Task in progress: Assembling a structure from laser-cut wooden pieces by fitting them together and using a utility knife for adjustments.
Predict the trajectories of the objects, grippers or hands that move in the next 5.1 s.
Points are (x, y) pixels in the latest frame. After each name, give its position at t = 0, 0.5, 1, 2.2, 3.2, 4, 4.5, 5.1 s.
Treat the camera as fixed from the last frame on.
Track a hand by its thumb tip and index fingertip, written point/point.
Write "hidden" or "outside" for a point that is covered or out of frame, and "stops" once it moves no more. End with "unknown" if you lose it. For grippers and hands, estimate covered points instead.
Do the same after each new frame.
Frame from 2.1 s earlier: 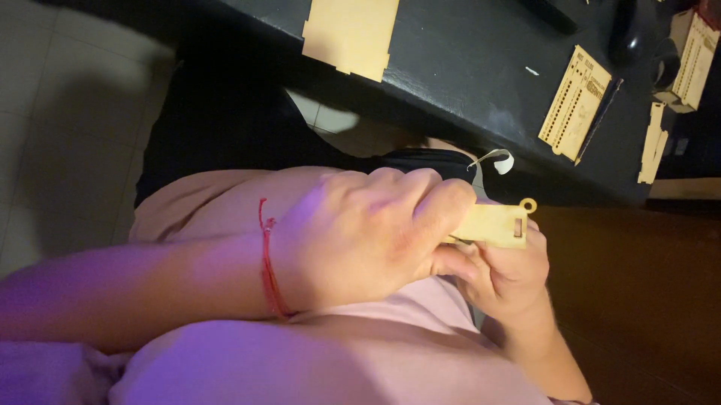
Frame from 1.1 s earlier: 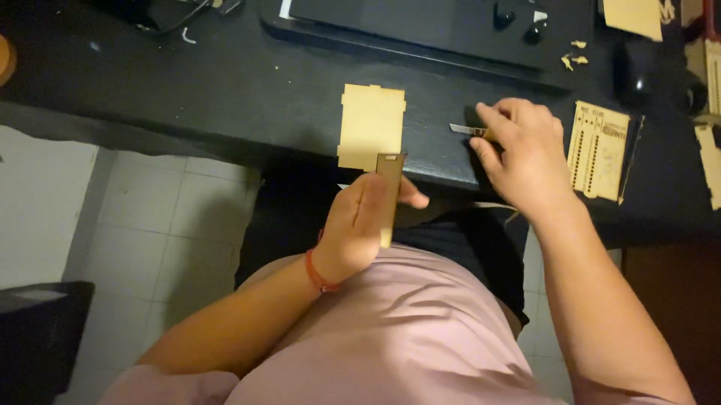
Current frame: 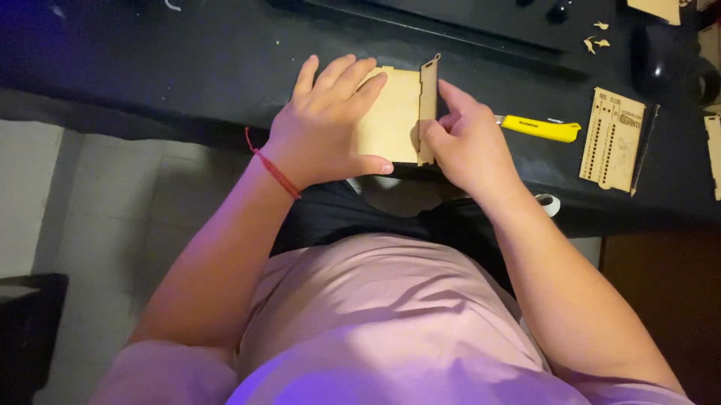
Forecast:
narrow wooden strip with ring tab: (428, 113) (424, 113) (427, 110) (553, 125) (318, 98) (362, 129) (412, 156) (415, 158)
plain rectangular wooden panel with tabs: (389, 115) (385, 116) (385, 115) (436, 114) (391, 117) (424, 155) (468, 184) (474, 185)
left hand: (383, 172)/(381, 80) (383, 175)/(378, 83) (385, 172)/(378, 81) (532, 137)/(562, 135) (311, 109)/(324, 89) (359, 137)/(361, 103) (405, 164)/(419, 130) (405, 169)/(415, 130)
right hand: (431, 128)/(417, 84) (425, 125)/(425, 81) (429, 123)/(413, 91) (527, 194)/(572, 158) (397, 151)/(435, 85) (403, 161)/(412, 124) (443, 192)/(448, 175) (443, 198)/(454, 190)

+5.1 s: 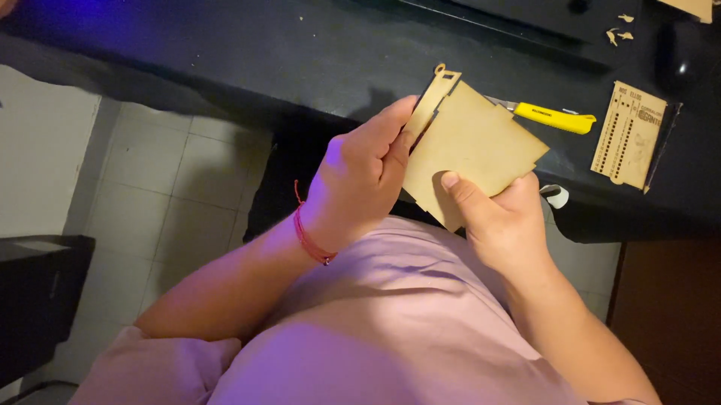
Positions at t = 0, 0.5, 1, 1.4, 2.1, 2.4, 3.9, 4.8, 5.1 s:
narrow wooden strip with ring tab: (417, 126) (429, 128) (429, 129) (429, 136) (448, 117) (451, 118) (462, 140) (467, 147) (465, 149)
plain rectangular wooden panel with tabs: (471, 154) (480, 158) (481, 163) (481, 166) (495, 161) (501, 165) (506, 189) (505, 196) (501, 196)
left hand: (406, 136)/(419, 99) (420, 142)/(433, 106) (417, 143)/(430, 105) (414, 145)/(435, 110) (435, 120)/(458, 103) (443, 122)/(461, 102) (451, 144)/(465, 121) (450, 154)/(469, 126) (447, 153)/(466, 130)
right hand: (443, 170)/(454, 163) (460, 177)/(465, 148) (458, 185)/(468, 155) (458, 190)/(467, 157) (475, 189)/(475, 143) (478, 195)/(489, 137) (479, 214)/(496, 172) (475, 221)/(491, 184) (471, 223)/(483, 216)

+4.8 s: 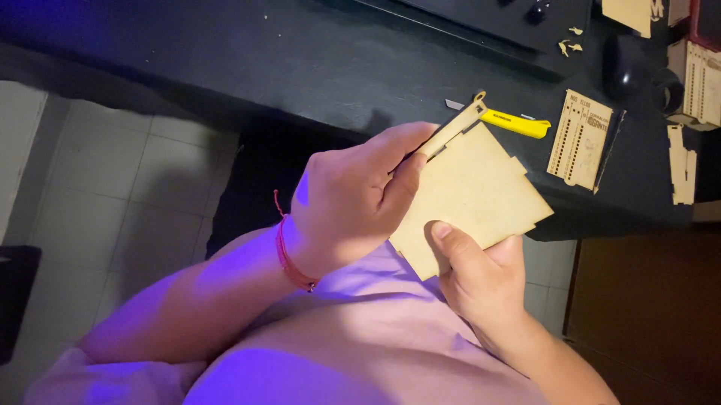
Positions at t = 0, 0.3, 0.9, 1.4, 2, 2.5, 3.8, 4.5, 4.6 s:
plain rectangular wooden panel with tabs: (466, 199) (463, 199) (460, 198) (461, 197) (464, 193) (464, 196) (486, 200) (479, 206) (480, 205)
left hand: (413, 158)/(430, 131) (410, 157)/(427, 134) (406, 159)/(424, 135) (412, 154)/(439, 139) (404, 148)/(438, 125) (410, 149)/(438, 124) (410, 143)/(434, 123) (412, 145)/(439, 125) (414, 148)/(437, 129)
right hand: (440, 224)/(454, 188) (435, 226)/(447, 218) (435, 227)/(443, 207) (438, 225)/(458, 178) (442, 223)/(453, 164) (437, 227)/(449, 171) (454, 227)/(467, 164) (451, 235)/(465, 174) (450, 235)/(461, 175)

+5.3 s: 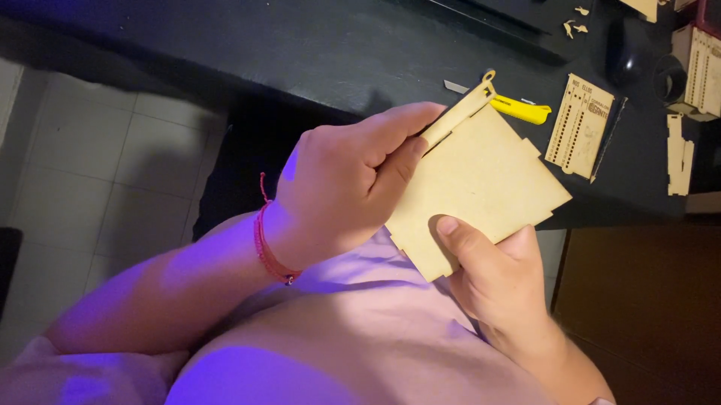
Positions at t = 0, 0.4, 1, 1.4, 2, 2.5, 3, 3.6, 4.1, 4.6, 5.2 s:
narrow wooden strip with ring tab: (429, 137) (431, 141) (428, 133) (424, 134) (433, 137) (406, 112) (393, 36) (439, 84) (515, 171) (540, 218) (521, 235)
plain rectangular wooden panel with tabs: (474, 192) (472, 193) (459, 187) (450, 188) (457, 189) (443, 170) (421, 71) (435, 73) stops
yellow utility knife: (508, 106) (508, 106) (508, 106) (508, 106) (508, 106) (508, 106) (508, 106) (519, 77) (617, 202) (622, 209) (579, 231)
left hand: (414, 143)/(439, 115) (419, 143)/(446, 118) (409, 134)/(442, 118) (408, 141)/(448, 113) (408, 143)/(446, 119) (390, 109)/(425, 104) (368, 52)/(384, 40) (456, 119)/(456, 67) (542, 195)/(546, 195) (572, 242)/(567, 257) (551, 244)/(495, 243)
right hand: (441, 223)/(456, 167) (443, 220)/(460, 161) (450, 215)/(466, 157) (445, 216)/(466, 154) (455, 213)/(474, 154) (441, 186)/(453, 146) (428, 78)/(462, 23) (508, 85)/(511, 79) (578, 231)/(601, 191) (596, 253)/(608, 191) (591, 319)/(558, 253)

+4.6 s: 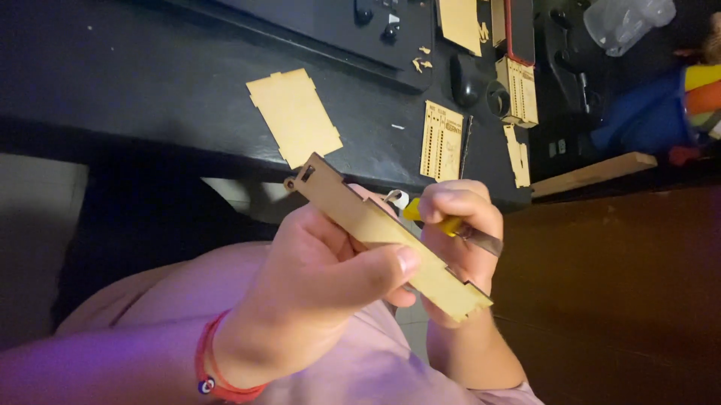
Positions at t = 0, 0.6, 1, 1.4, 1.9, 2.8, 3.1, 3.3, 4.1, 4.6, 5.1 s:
narrow wooden strip with ring tab: (389, 240) (382, 255) (382, 260) (384, 262) (385, 262) (377, 258) (380, 259) (380, 258) (377, 258) (375, 255) (366, 249)
yellow utility knife: (445, 222) (426, 243) (422, 245) (423, 244) (423, 244) (418, 243) (419, 244) (419, 245) (419, 247) (414, 245) (462, 235)
left hand: (414, 256)/(414, 269) (405, 259)/(364, 267) (406, 270)/(357, 262) (405, 268)/(368, 270) (405, 266)/(365, 271) (400, 264)/(361, 274) (401, 261)/(363, 272) (400, 262)/(356, 269) (401, 263)/(353, 271) (395, 259)/(357, 253) (394, 262)/(374, 248)
right hand: (438, 260)/(440, 206) (435, 319)/(420, 262) (441, 324)/(411, 248) (436, 317)/(409, 251) (444, 321)/(412, 250) (434, 320)/(408, 250) (409, 268)/(407, 251) (421, 310)/(409, 251) (389, 239)/(417, 252) (402, 305)/(406, 250) (446, 238)/(424, 205)

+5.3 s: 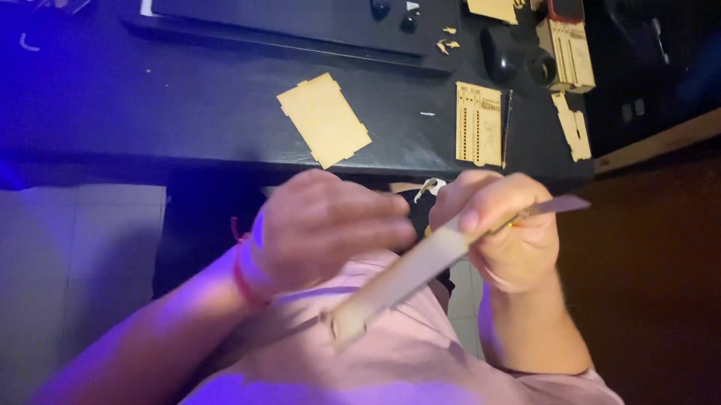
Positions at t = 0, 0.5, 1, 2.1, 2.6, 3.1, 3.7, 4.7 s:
narrow wooden strip with ring tab: (400, 281) (375, 254) (374, 274) (334, 237) (325, 241) (343, 262) (339, 280) (343, 289)
yellow utility knife: (507, 220) (462, 217) (418, 262) (390, 241) (385, 251) (399, 240) (379, 274) (375, 303)
left hand: (358, 240)/(407, 238) (384, 256)/(396, 264) (385, 278)/(373, 298) (336, 236)/(336, 268) (328, 231)/(331, 264) (349, 262)/(344, 281) (371, 301)/(367, 251) (373, 316)/(349, 275)
right hand: (492, 235)/(467, 230) (484, 233)/(455, 203) (403, 305)/(396, 262) (398, 236)/(380, 250) (382, 263)/(365, 227) (388, 242)/(376, 237) (386, 280)/(366, 251) (377, 304)/(370, 297)

